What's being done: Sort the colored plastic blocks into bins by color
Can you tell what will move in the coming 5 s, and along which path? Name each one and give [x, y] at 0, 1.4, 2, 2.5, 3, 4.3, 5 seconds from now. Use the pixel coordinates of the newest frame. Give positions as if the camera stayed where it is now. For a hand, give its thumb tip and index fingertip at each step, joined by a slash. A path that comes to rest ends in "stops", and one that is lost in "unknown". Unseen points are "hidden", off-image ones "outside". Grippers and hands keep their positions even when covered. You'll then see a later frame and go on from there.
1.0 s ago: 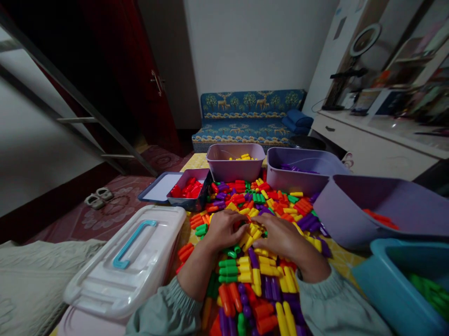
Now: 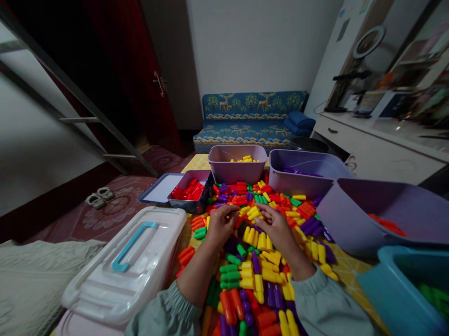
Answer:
yellow plastic blocks: [251, 213] [257, 213] [247, 146] hidden hidden hidden hidden
left hand: [238, 213]/[242, 211] [242, 219]/[246, 210] [241, 219]/[245, 211] [241, 219]/[245, 211] [242, 219]/[245, 211] [250, 224]/[248, 215] [244, 220]/[244, 213]
right hand: [255, 218]/[254, 205] [258, 213]/[256, 205] [246, 150]/[249, 145] [261, 209]/[258, 207] [257, 235]/[254, 223] [253, 216]/[257, 215] [249, 220]/[250, 214]

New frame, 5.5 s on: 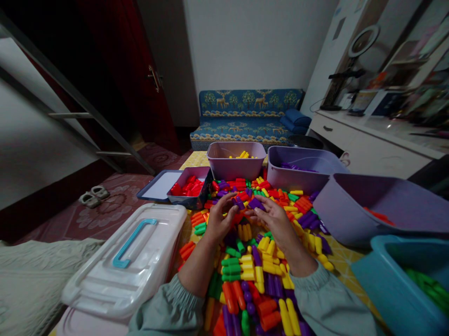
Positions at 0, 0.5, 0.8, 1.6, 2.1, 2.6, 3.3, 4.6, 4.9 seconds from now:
purple plastic blocks: [254, 204] [248, 209] [248, 206] [245, 207] [247, 205] [251, 204] [302, 154] hidden hidden
purple plastic blocks: hidden hidden hidden hidden hidden hidden hidden [255, 210] [246, 207]
left hand: [238, 206]/[237, 195] [243, 210]/[244, 201] [244, 211]/[243, 199] [243, 211]/[237, 208] [243, 212]/[236, 210] [241, 209]/[239, 199] [238, 207]/[240, 205] [238, 207]/[241, 206] [243, 212]/[242, 201]
right hand: [254, 207]/[254, 197] [247, 214]/[246, 212] [249, 210]/[247, 213] [251, 208]/[253, 218] [253, 206]/[254, 216] [253, 210]/[252, 211] [298, 155]/[295, 159] [255, 216]/[247, 203] [250, 208]/[250, 202]

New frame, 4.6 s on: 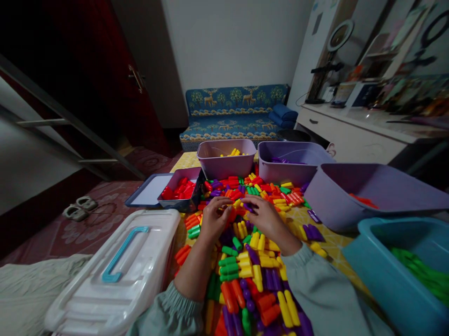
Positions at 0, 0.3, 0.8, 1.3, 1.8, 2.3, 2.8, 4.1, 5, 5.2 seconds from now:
purple plastic blocks: [248, 206] [239, 204] [237, 201] [240, 203] [235, 206] [244, 204] stops
left hand: [232, 206]/[235, 204] [237, 210]/[236, 199] [230, 203]/[226, 200] [229, 203]/[227, 199] [234, 207]/[234, 204] [233, 207]/[231, 197] stops
right hand: [249, 213]/[241, 200] [243, 205]/[243, 199] [244, 205]/[241, 198] [245, 201]/[241, 198] [236, 212]/[234, 207] [246, 207]/[244, 198] [244, 212]/[242, 204] stops

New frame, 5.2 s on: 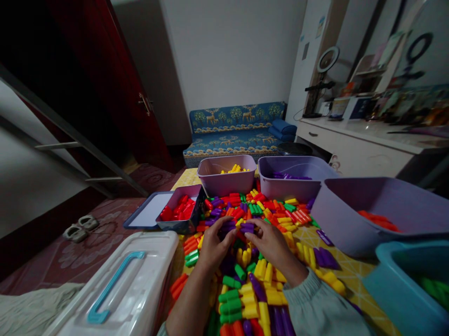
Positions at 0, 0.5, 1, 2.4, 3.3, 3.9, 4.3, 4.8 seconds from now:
purple plastic blocks: [244, 227] [244, 228] [243, 230] [243, 230] [281, 174] hidden hidden hidden
yellow plastic blocks: hidden hidden hidden hidden hidden [280, 247] [275, 244] [241, 227]
left hand: [236, 230]/[233, 219] [237, 230]/[233, 219] [231, 226]/[235, 220] [239, 231]/[238, 221] [235, 229]/[236, 223] [235, 229]/[236, 223] [236, 230]/[237, 224] [239, 231]/[230, 209]
right hand: [247, 233]/[244, 223] [247, 233]/[244, 223] [246, 233]/[244, 224] [246, 226]/[250, 219] [277, 177]/[284, 169] [284, 241]/[284, 233] [275, 251]/[264, 230] [242, 235]/[231, 213]

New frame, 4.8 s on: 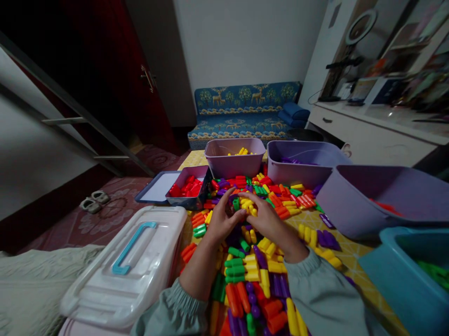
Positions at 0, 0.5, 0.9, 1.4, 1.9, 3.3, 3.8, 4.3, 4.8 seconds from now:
yellow plastic blocks: [248, 206] [239, 201] [236, 200] [226, 198] [230, 195] hidden hidden hidden hidden
left hand: [246, 209]/[237, 190] [239, 205]/[241, 199] [236, 203]/[237, 199] [228, 200]/[226, 197] [232, 196]/[231, 191] [234, 165]/[234, 159] [258, 185]/[259, 183] [253, 183]/[251, 181] [240, 149]/[237, 146]
right hand: [248, 214]/[238, 193] [244, 213]/[240, 192] [249, 207]/[245, 192] [248, 213]/[242, 199] [247, 213]/[242, 200] [246, 212]/[243, 201] [247, 212]/[244, 204] [248, 213]/[244, 205] [246, 212]/[243, 201]

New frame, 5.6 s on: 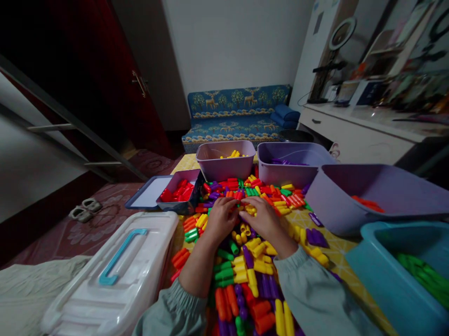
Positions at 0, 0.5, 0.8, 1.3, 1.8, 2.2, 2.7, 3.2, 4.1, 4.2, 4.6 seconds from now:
orange plastic blocks: hidden [268, 211] [266, 210] [247, 200] [240, 205] [240, 202] [250, 203] [357, 177] hidden hidden hidden
small orange plastic block: hidden hidden hidden hidden hidden hidden hidden hidden [242, 209] [242, 209] [268, 190]
left hand: [238, 210]/[243, 202] [240, 209]/[244, 203] [241, 209]/[243, 205] [240, 204]/[238, 190] [234, 199]/[233, 195] [232, 198]/[233, 196] [237, 203]/[239, 201] stops
right hand: [247, 209]/[243, 200] [275, 216]/[261, 198] [271, 219]/[263, 204] [248, 201]/[246, 196] [236, 212]/[239, 198] [240, 204]/[242, 203] [247, 199]/[255, 205] [347, 176]/[350, 173] [237, 214]/[238, 208] [237, 214]/[239, 213] [264, 191]/[266, 192]

